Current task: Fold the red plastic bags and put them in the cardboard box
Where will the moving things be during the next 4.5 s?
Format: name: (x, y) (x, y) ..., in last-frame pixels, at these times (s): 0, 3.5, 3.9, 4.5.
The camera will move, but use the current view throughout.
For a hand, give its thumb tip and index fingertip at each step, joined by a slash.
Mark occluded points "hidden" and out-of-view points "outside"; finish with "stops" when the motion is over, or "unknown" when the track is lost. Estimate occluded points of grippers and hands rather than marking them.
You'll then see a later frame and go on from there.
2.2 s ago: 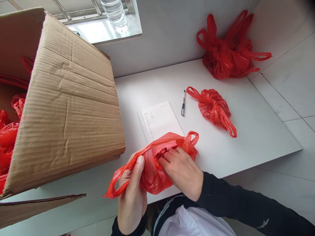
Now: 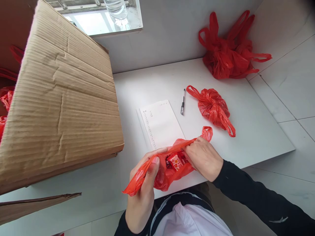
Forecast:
red plastic bag: (168, 167) (140, 182) (163, 170) (164, 160)
left hand: (160, 158)/(165, 151) (162, 182)/(164, 176) (155, 172)/(156, 155) (161, 170)/(165, 154)

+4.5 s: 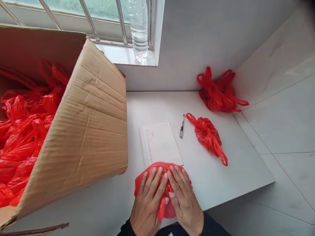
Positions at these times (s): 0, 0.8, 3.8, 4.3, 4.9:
red plastic bag: (163, 184) (166, 185) (13, 82) stops
red plastic bag: (207, 134) (207, 134) (209, 150) (179, 207) (168, 186)
left hand: (161, 196)/(168, 178) (165, 190)/(168, 171) (181, 181)/(182, 162) (170, 183)/(170, 176) (162, 183)/(157, 171)
right hand: (175, 192)/(170, 174) (171, 188)/(168, 170) (211, 155)/(205, 144) (188, 205)/(183, 191) (182, 177)/(174, 172)

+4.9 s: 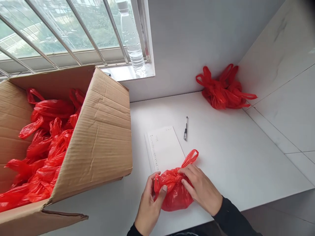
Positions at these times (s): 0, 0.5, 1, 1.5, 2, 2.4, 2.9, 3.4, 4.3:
red plastic bag: (173, 189) (176, 186) (178, 184) (177, 183) (177, 183) (178, 182) (181, 181) (174, 186) (173, 190)
left hand: (166, 185)/(162, 174) (157, 189)/(159, 182) (170, 184)/(172, 185) (171, 186)/(173, 181) (165, 189)/(165, 176) (165, 192)/(163, 182) (145, 200)/(146, 190) (147, 202)/(149, 193) (161, 192)/(156, 194)
right hand: (187, 179)/(178, 175) (194, 177)/(190, 177) (194, 178)/(189, 178) (188, 182)/(183, 177) (191, 181)/(189, 176) (202, 174)/(202, 172) (212, 174)/(213, 169) (190, 195)/(182, 189) (180, 183)/(178, 186)

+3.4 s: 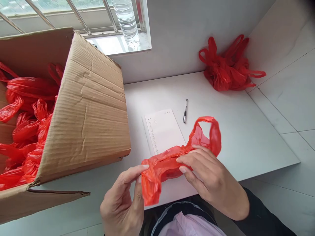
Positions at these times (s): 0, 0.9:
left hand: (144, 179)/(146, 170) (158, 170)/(153, 172)
right hand: (188, 171)/(180, 166) (177, 162)/(175, 165)

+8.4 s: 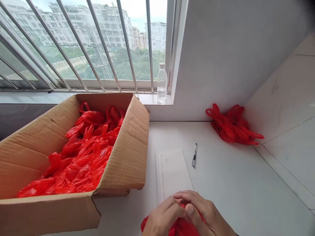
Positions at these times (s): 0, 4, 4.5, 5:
red plastic bag: (178, 225) (101, 122) (102, 119) (103, 115)
left hand: (190, 232)/(187, 226) (106, 129)/(104, 126) unknown

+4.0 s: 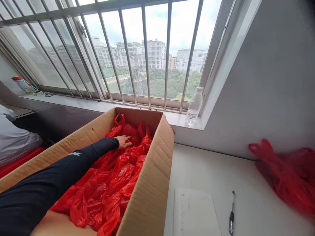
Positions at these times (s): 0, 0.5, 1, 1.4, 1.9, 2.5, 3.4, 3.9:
red plastic bag: (129, 133) (131, 130) (132, 127) stops
red plastic bag: (281, 174) (281, 174) (281, 174) (281, 174) (264, 189) outside outside outside

